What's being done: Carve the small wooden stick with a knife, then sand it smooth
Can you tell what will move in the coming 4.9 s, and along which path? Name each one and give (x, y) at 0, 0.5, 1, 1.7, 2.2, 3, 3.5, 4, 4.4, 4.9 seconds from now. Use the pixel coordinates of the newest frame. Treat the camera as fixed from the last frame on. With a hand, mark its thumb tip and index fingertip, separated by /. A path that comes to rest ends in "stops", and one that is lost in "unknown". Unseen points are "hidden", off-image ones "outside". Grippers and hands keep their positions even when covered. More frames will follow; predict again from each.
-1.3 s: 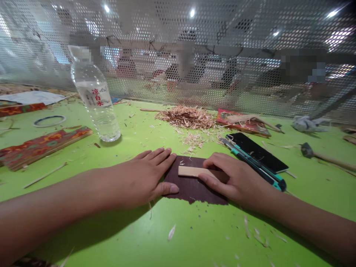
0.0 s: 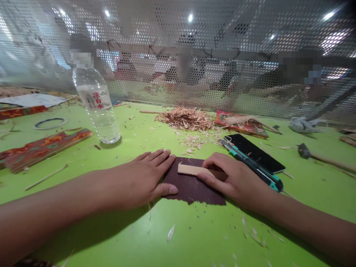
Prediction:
small flat wooden stick: (199, 171) (199, 171) (197, 174) (197, 177) (197, 176) (201, 166) (200, 169) (200, 170) (201, 163) (203, 165)
dark maroon sandpaper sheet: (192, 182) (192, 182) (191, 184) (191, 184) (191, 184) (192, 182) (191, 181) (190, 185) (193, 173) (191, 174)
left hand: (177, 189)/(174, 157) (179, 194)/(174, 156) (181, 200)/(174, 157) (182, 202)/(174, 158) (181, 203)/(174, 157) (183, 204)/(173, 158) (183, 204)/(173, 157) (180, 207)/(173, 158) (178, 203)/(172, 156) (182, 191)/(173, 156)
right hand: (199, 173)/(205, 174) (200, 172)/(206, 176) (199, 175)/(204, 177) (199, 176)/(203, 181) (198, 177)/(204, 184) (199, 174)/(208, 181) (198, 176)/(207, 183) (198, 175)/(208, 181) (199, 166)/(207, 171) (205, 161)/(207, 171)

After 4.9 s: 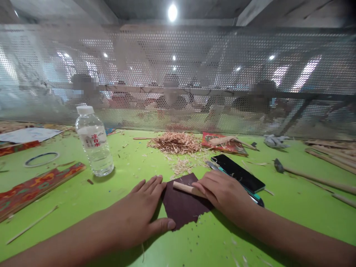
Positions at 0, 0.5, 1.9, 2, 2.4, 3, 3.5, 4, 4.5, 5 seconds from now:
small flat wooden stick: (194, 191) (194, 192) (201, 201) (201, 201) (201, 201) (201, 201) (198, 200) (194, 186) (192, 192) (190, 204)
right hand: (195, 188)/(200, 196) (194, 190)/(193, 196) (209, 170)/(203, 165) (220, 163)/(214, 160) (227, 155)/(225, 156) (228, 160)/(241, 164) (195, 204)/(195, 194) (196, 186)/(194, 188) (193, 194)/(189, 191) (195, 198)/(189, 194)

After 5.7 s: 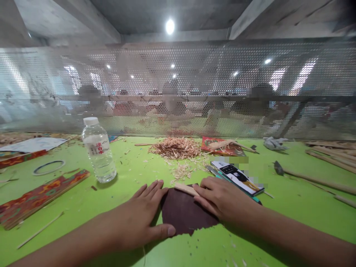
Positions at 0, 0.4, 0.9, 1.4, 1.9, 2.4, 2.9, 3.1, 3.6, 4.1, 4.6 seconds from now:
small flat wooden stick: (196, 193) (192, 193) (190, 193) (191, 199) (192, 209) (194, 196) (191, 211) (194, 209) (188, 218) (190, 217) (194, 207)
dark maroon sandpaper sheet: (188, 208) (188, 208) (188, 211) (187, 215) (185, 221) stops
left hand: (177, 230)/(168, 189) (178, 230)/(168, 189) (178, 229)/(167, 189) (174, 233)/(167, 190) (177, 238)/(173, 190) unknown
right hand: (196, 196)/(192, 194) (195, 199)/(183, 189) (193, 200)/(178, 192) (192, 205)/(182, 200) (195, 214)/(187, 214) (195, 194)/(192, 203) (199, 212)/(194, 215) (197, 209)/(197, 215) (187, 230)/(175, 227) (192, 219)/(182, 224) (193, 216)/(183, 221)

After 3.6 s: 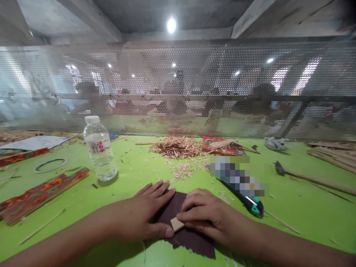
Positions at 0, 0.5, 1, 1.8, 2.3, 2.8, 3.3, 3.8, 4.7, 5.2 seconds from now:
small flat wooden stick: (188, 217) (191, 216) (194, 206) (196, 198) (193, 206) (194, 205) (194, 205) (194, 204) (191, 216) (193, 199)
right hand: (187, 229)/(175, 225) (192, 218)/(182, 222) (193, 215)/(183, 220) (191, 214)/(182, 219) (192, 225)/(183, 228) (190, 230)/(188, 183) (197, 247)/(185, 185) (193, 247)/(189, 184) (197, 258)/(184, 187) (196, 255)/(184, 186)

